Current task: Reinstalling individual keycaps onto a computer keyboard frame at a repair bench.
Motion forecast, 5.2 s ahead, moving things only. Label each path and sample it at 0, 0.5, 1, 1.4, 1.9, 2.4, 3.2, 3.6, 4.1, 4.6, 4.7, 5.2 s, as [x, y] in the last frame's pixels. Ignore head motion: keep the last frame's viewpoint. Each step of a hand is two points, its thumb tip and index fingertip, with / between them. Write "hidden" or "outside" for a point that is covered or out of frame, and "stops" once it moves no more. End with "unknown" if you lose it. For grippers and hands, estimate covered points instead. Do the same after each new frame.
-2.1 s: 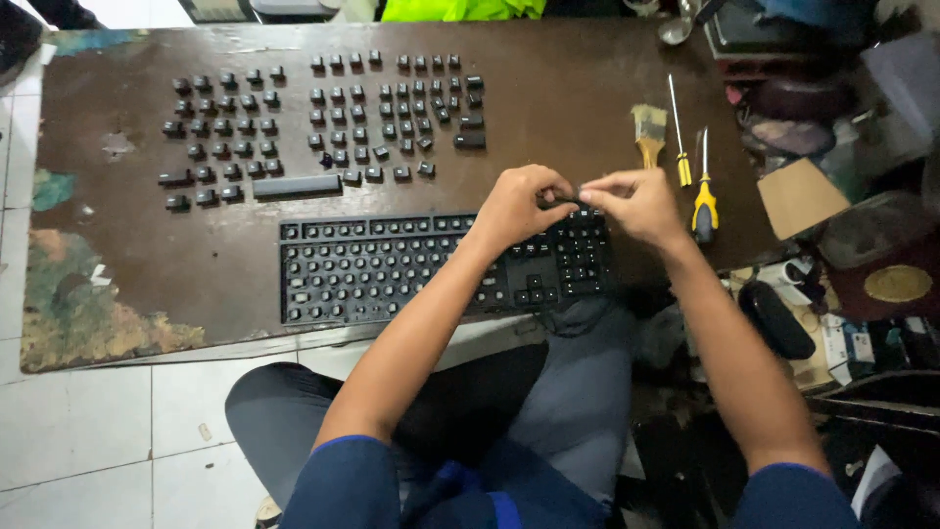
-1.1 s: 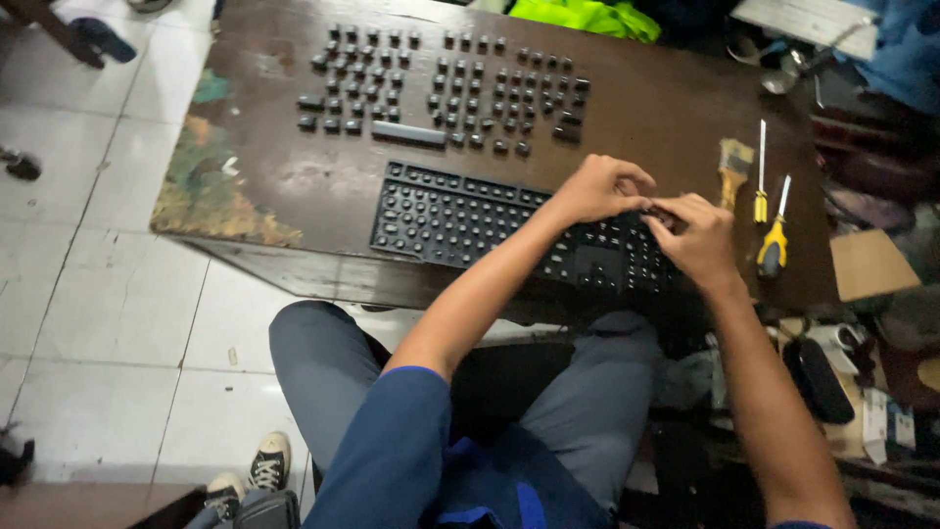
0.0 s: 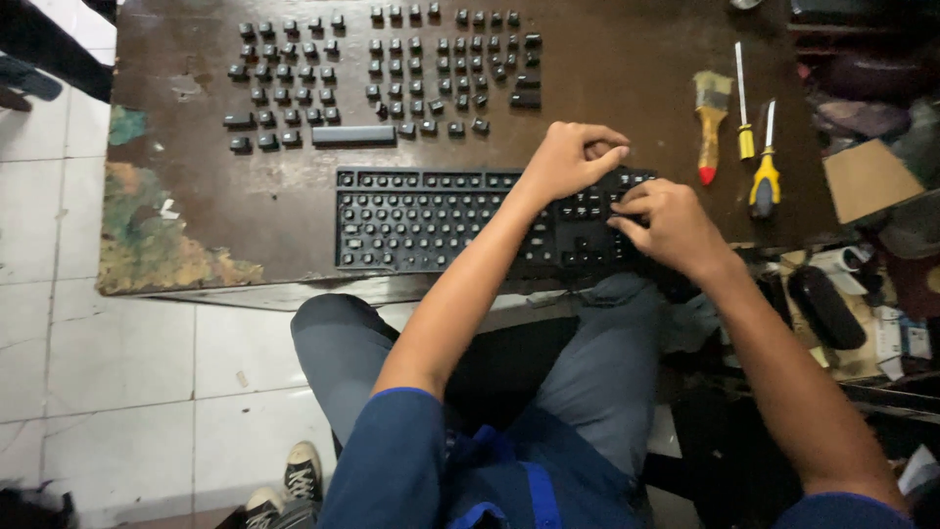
left hand: [623, 151]/[628, 141] [624, 146]/[627, 145] [622, 147]/[626, 147] [620, 144]/[625, 145] [620, 145]/[625, 146] [620, 147]/[625, 144] [621, 145]/[626, 146] [619, 149]/[622, 150] [619, 146]/[624, 146] [553, 207]/[548, 165] [551, 212]/[545, 168] [493, 169]/[505, 149]
right hand: [616, 219]/[614, 212] [614, 214]/[617, 207] [619, 219]/[612, 207] [613, 206]/[611, 201] [616, 210]/[611, 202] [619, 212]/[617, 210] [618, 213]/[613, 209] [636, 225]/[610, 210] [662, 196]/[637, 171] [573, 216]/[588, 161] [571, 216]/[584, 160] [540, 114]/[537, 84]

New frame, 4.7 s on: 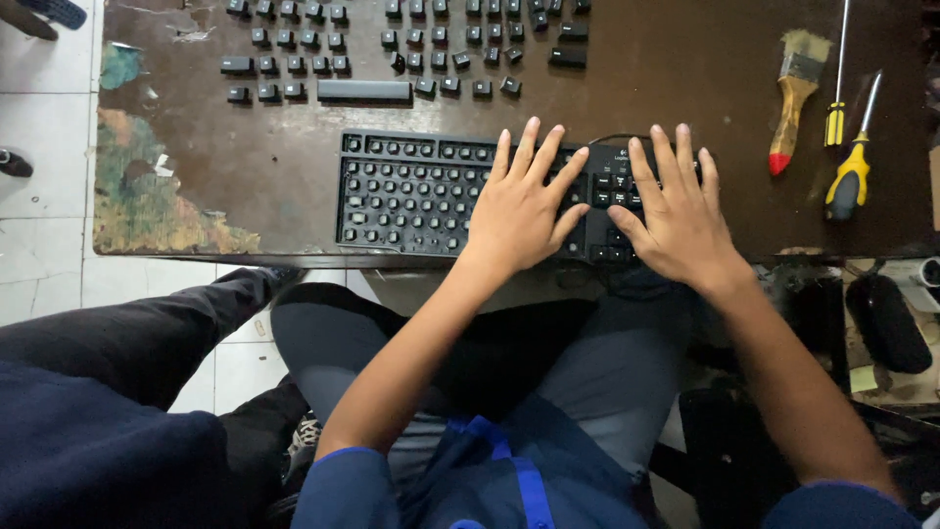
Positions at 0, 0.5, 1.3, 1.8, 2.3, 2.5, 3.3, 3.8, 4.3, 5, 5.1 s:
long black keycap: [567, 57] [567, 57] [580, 130] [608, 174] [562, 230] [560, 232] hidden hidden hidden hidden hidden
medium-wide black keycap: [573, 32] [573, 32] [573, 32] [573, 32] [573, 32] [573, 32] [573, 32] [563, 29] [564, 199] stops
left hand: [585, 204]/[584, 151] [521, 151]/[538, 128] [532, 152]/[537, 132] [568, 182]/[570, 156] [549, 239]/[556, 222] [550, 237]/[555, 229] [558, 241]/[560, 216] [547, 215]/[544, 205] [562, 208]/[565, 182] [561, 217]/[563, 200] [560, 215]/[562, 199]
right hand: [608, 209]/[632, 143] [584, 82]/[585, 45] [585, 142]/[587, 127] [623, 190]/[614, 176] [575, 235]/[571, 229] [577, 234]/[573, 231] [592, 122]/[586, 109] [567, 41]/[561, 31] [570, 209]/[566, 204] stops

